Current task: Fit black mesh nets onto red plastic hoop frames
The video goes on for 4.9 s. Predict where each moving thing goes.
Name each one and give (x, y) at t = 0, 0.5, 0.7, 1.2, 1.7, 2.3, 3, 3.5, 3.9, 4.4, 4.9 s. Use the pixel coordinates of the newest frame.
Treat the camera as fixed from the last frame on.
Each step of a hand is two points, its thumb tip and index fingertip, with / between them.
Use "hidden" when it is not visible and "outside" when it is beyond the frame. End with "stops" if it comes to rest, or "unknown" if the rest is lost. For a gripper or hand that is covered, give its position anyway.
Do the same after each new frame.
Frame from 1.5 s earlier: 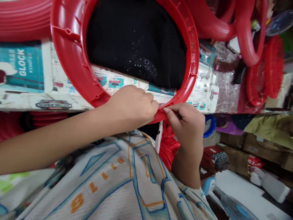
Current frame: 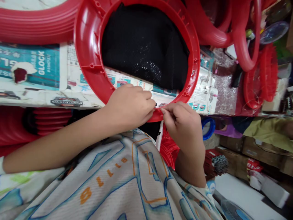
red plastic hoop frame: (138, 49) (138, 49) (139, 49) (137, 50) (135, 54) (136, 51) (136, 49) (137, 49) (137, 50) stops
left hand: (150, 105)/(140, 109) (153, 105)/(141, 108) (152, 105)/(140, 108) (152, 104)/(141, 108) (154, 105)/(138, 108) (150, 106)/(136, 108) (157, 108)/(148, 111) (158, 107)/(147, 111) (157, 110)/(148, 110) (152, 108)/(148, 112) unknown
right hand: (164, 109)/(161, 111) (164, 110)/(163, 114) (164, 110)/(163, 115) (162, 109)/(159, 113) (163, 111)/(161, 115) (169, 108)/(167, 112) (163, 115)/(160, 116) (169, 109)/(166, 112) (170, 110)/(168, 114) (169, 109)/(168, 112) (168, 108)/(169, 116)

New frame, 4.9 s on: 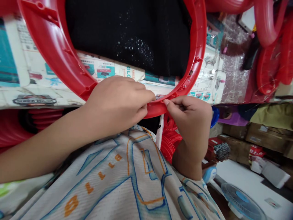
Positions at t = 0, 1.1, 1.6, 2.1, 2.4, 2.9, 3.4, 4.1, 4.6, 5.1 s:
red plastic hoop frame: (117, 23) (118, 18) (119, 22) (117, 24) (119, 22) (119, 21) (118, 22) (117, 24) (118, 26) (135, 17)
right hand: (166, 100)/(167, 108) (163, 100)/(160, 104) (160, 108)/(161, 115) (161, 107)/(160, 111) (165, 102)/(164, 108) (162, 107)/(159, 109) (163, 108)/(160, 108) (164, 103)/(161, 104) (165, 100)/(164, 106) (167, 107)/(169, 105)

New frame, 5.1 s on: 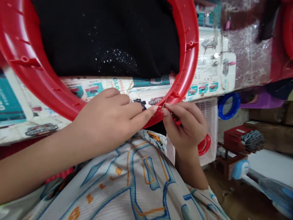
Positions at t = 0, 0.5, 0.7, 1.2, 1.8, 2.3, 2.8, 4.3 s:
red plastic hoop frame: (101, 28) (106, 33) (107, 36) (113, 49) (104, 43) (105, 39) (107, 34) (99, 34)
left hand: (142, 114)/(148, 108) (131, 118)/(131, 115) (129, 117)/(124, 117) (127, 120)/(135, 112) (124, 119)/(132, 118) (128, 119)/(140, 114) (129, 121)/(147, 112) (129, 113)/(119, 121)
right hand: (164, 110)/(164, 109) (155, 116)/(153, 113) (150, 118)/(148, 115) (146, 108)/(149, 114) (148, 103)/(154, 110) (155, 109)/(154, 114) (155, 118)/(153, 118) (143, 122)/(144, 129)

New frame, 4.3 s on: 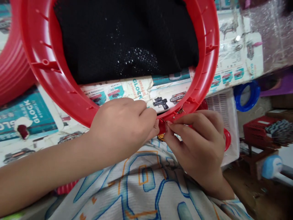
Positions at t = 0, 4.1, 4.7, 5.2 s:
red plastic hoop frame: (120, 38) (122, 43) (136, 69) (147, 64)
black mesh net with white logo: (128, 38) (128, 38) (128, 38) (142, 37)
right hand: (166, 123)/(169, 130) (161, 119)/(160, 118) (149, 30)/(152, 4) (176, 18)/(160, 6)

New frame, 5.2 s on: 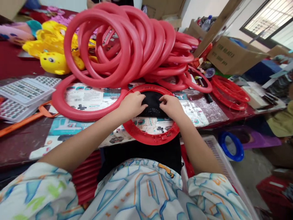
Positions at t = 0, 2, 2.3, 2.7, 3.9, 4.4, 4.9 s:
red plastic hoop frame: (151, 114) (151, 114) (154, 112) (157, 107) (161, 98) stops
black mesh net with white logo: (152, 105) (159, 157) (166, 150) (174, 129) (169, 113) (170, 118) (171, 122)
left hand: (146, 105)/(145, 101) (123, 110)/(123, 114) (129, 113)/(127, 111) (131, 104)/(128, 100) (146, 123)/(150, 112) unknown
right hand: (163, 104)/(159, 101) (178, 162)/(161, 153) (184, 151)/(166, 146) (175, 111)/(170, 113) (195, 105)/(187, 96) unknown

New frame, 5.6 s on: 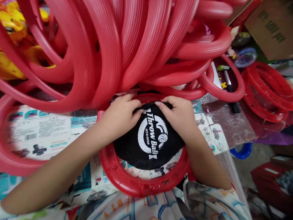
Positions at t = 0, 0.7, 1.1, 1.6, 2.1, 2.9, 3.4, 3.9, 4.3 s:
red plastic hoop frame: (146, 144) (145, 142) (148, 152) (145, 166) (143, 171) (144, 172) (144, 171) stops
black mesh net with white logo: (149, 136) (150, 131) (151, 138) (147, 149) (150, 215) (146, 163) (146, 161) stops
left hand: (141, 108)/(140, 110) (143, 105)/(139, 109) (143, 114)/(137, 115) (132, 130)/(127, 132) (121, 126)/(128, 127) (132, 140)/(128, 147) (130, 137)/(126, 145) (128, 138)/(127, 141) (129, 137)/(126, 141)
right hand: (156, 102)/(157, 105) (157, 104)/(153, 103) (153, 110)/(153, 110) (141, 130)/(144, 130) (145, 195)/(149, 201) (137, 136)/(138, 133) (138, 135)/(138, 127) (137, 133)/(140, 127) (141, 144)/(135, 137)

